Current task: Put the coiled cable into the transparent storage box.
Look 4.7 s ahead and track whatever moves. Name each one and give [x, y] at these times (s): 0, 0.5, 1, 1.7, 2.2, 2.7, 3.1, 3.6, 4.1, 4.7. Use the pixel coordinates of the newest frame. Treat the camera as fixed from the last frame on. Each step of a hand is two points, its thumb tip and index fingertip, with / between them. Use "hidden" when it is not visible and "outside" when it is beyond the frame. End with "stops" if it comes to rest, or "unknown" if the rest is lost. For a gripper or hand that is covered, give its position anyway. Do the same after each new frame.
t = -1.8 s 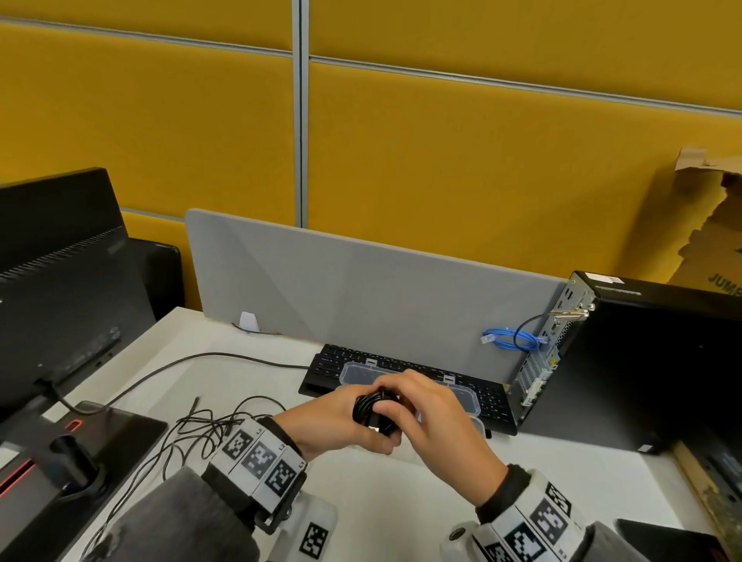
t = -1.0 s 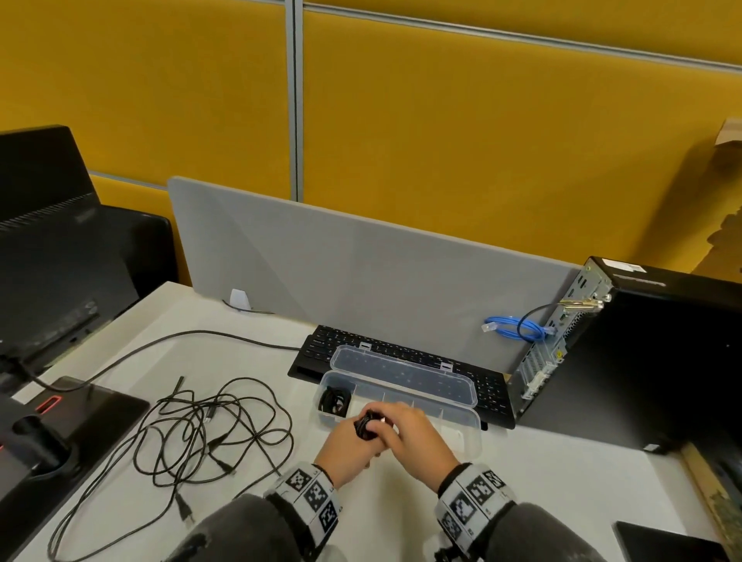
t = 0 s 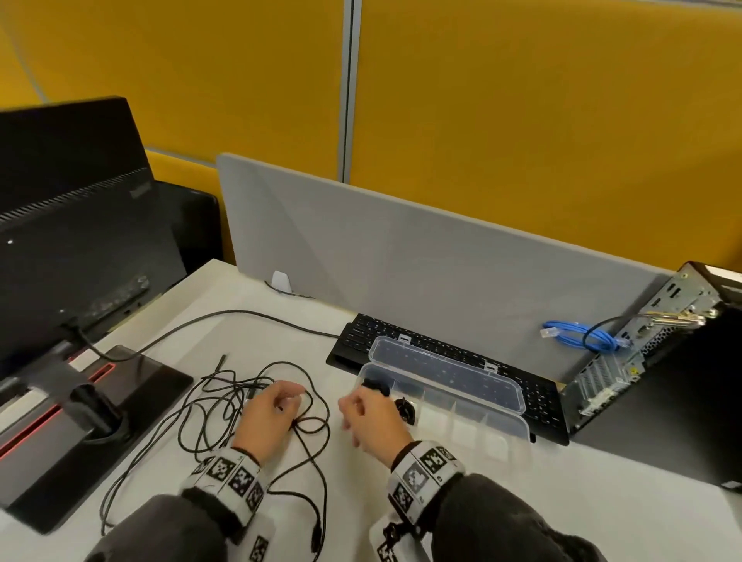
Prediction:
black cable: [304, 435] [287, 434] [411, 378] [441, 356] [460, 397] [435, 392] [406, 348] [408, 357] [421, 367] [411, 340]
left hand: [298, 397]/[307, 390] [288, 415]/[268, 331] [296, 405]/[300, 418] [415, 359]/[401, 383] [443, 361]/[448, 395] [429, 383]/[415, 434] [420, 349]/[434, 350] [421, 357]/[436, 383] [443, 357]/[454, 387] [428, 312]/[454, 321]
right hand: [339, 397]/[338, 406] [284, 393]/[261, 405] [626, 291]/[601, 283] [474, 363]/[478, 404] [446, 375]/[433, 380] [471, 368]/[468, 399] [401, 444]/[397, 461] [405, 460]/[406, 491] [408, 443]/[407, 468] [414, 431]/[414, 434]

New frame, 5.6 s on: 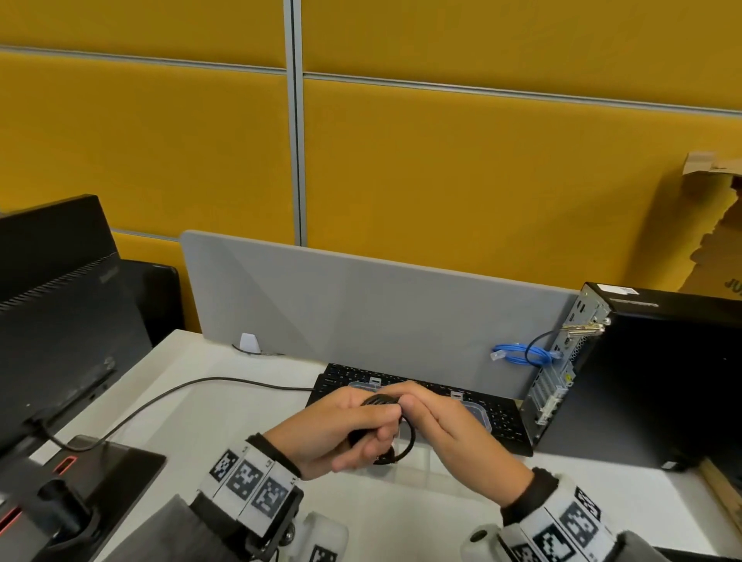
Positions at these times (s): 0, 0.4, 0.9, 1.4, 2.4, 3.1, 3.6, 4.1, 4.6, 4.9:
black cable: [385, 426] [385, 404] [387, 403] [397, 379] [386, 378] [415, 402] [406, 396] [414, 413] [405, 424] [411, 441]
left hand: [403, 405]/[385, 432] [403, 379]/[396, 412] [392, 377]/[385, 396] [390, 351]/[409, 361] [395, 363]/[388, 377] [408, 365]/[406, 399] [417, 368]/[407, 392] [415, 372]/[430, 399] [441, 452]/[445, 431] [443, 460]/[446, 455]
right hand: [397, 396]/[372, 404] [398, 379]/[393, 412] [403, 388]/[402, 409] [413, 361]/[395, 359] [435, 412]/[417, 401] [436, 356]/[422, 370] [428, 355]/[412, 353] [409, 380]/[412, 386] [397, 399]/[392, 395] [401, 425]/[393, 426]

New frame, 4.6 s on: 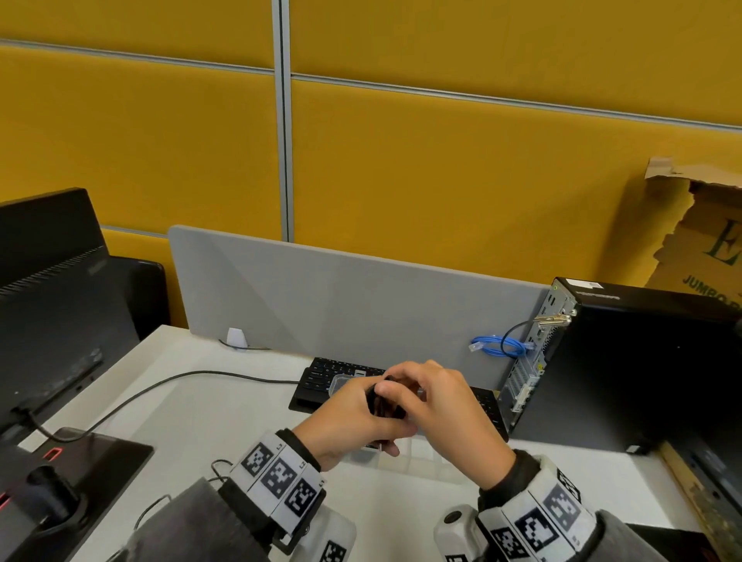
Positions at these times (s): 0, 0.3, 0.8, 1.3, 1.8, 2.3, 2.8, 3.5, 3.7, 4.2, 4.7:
black cable: [384, 403] [390, 420] [405, 420] [390, 441] stops
black cable: hidden hidden hidden hidden hidden [253, 532] [296, 429] [401, 451] [388, 403] [409, 376] [424, 361]
left hand: [417, 429]/[421, 409] [420, 438]/[422, 433] [405, 442]/[402, 431] [360, 438]/[368, 440] [338, 429]/[344, 416] [263, 444]/[271, 440] [297, 446]/[300, 450] [303, 369]/[292, 391] [391, 375]/[372, 400] [326, 377]/[318, 396] [326, 382]/[332, 400]
right hand: [377, 381]/[372, 377] [381, 405]/[373, 407] [411, 407]/[407, 404] [397, 430]/[400, 433] [370, 401]/[373, 400] [250, 543]/[266, 533] [305, 428]/[304, 436] [489, 393]/[500, 361] [367, 420]/[360, 424] [529, 363]/[543, 347] [539, 338]/[526, 360]

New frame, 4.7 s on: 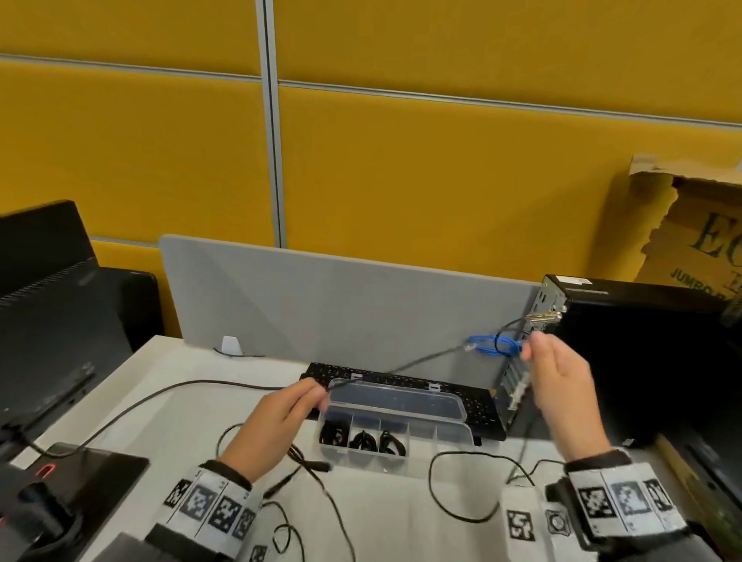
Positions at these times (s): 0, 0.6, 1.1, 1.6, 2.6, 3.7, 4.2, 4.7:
black cable: [417, 363] [478, 301] [378, 329] [363, 381] [361, 388] [353, 377] [354, 394] [356, 393]
left hand: [320, 387]/[327, 405] [329, 374]/[328, 402] [339, 319]/[358, 345] [361, 373]/[372, 422] [353, 360]/[373, 398] [353, 352]/[382, 373] [369, 387]/[376, 410] [385, 399]/[379, 415]
right hand: [530, 335]/[518, 358] [502, 323]/[486, 342] [407, 353]/[396, 355] [385, 362]/[379, 366] [380, 371]/[373, 375] [381, 389]/[381, 400] [401, 370]/[412, 389] [381, 389]/[395, 416]

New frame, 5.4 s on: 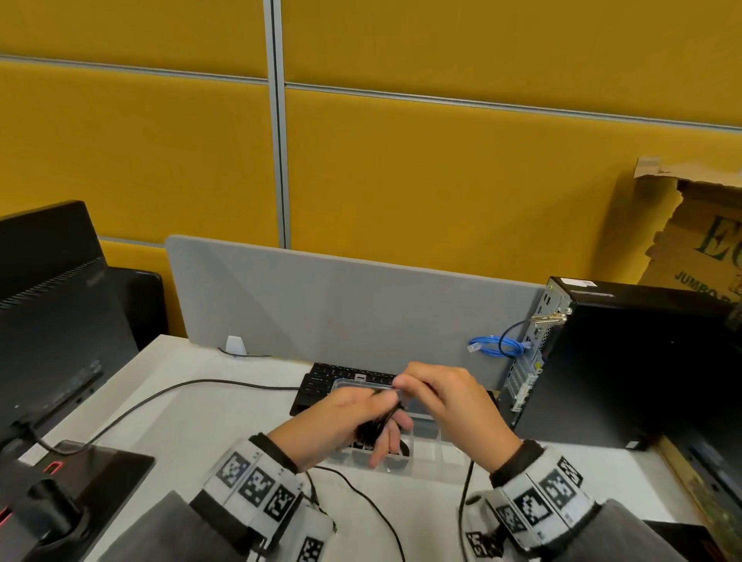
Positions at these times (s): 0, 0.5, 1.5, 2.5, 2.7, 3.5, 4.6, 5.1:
black cable: [373, 423] [336, 350] [349, 416] [373, 369] [370, 369] [353, 361] [366, 385] [365, 376]
left hand: [399, 393]/[405, 432] [355, 340]/[374, 370] [355, 402]/[355, 416] [361, 353]/[377, 352] [357, 350]/[377, 359] [342, 341]/[347, 350] [360, 359]/[359, 382] [360, 354]/[370, 364]
right hand: [395, 377]/[408, 405] [358, 448]/[362, 466] [361, 420]/[365, 434] [395, 349]/[375, 350] [381, 354]/[361, 354] [350, 349]/[346, 321] [405, 341]/[398, 333] [382, 350]/[367, 357]

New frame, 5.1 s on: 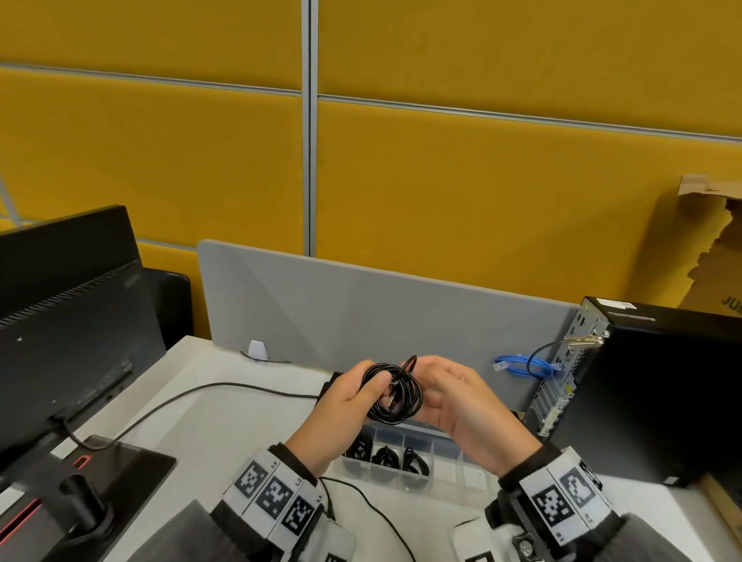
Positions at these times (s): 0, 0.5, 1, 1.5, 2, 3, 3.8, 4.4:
black cable: [392, 393] [395, 399] [394, 399] [394, 397] [391, 388] [387, 397] [406, 413] [402, 412]
left hand: [388, 369]/[397, 380] [392, 376]/[399, 390] [393, 377]/[394, 395] [393, 375]/[387, 390] [395, 374]/[390, 396] [381, 360]/[381, 376] [414, 380]/[403, 393] [434, 444]/[426, 409]
right hand: [410, 367]/[394, 373] [407, 361]/[403, 371] [405, 371]/[383, 408] [385, 405]/[418, 393] [391, 388]/[401, 394] [395, 389]/[392, 413] [420, 379]/[403, 381] [405, 410]/[404, 398]

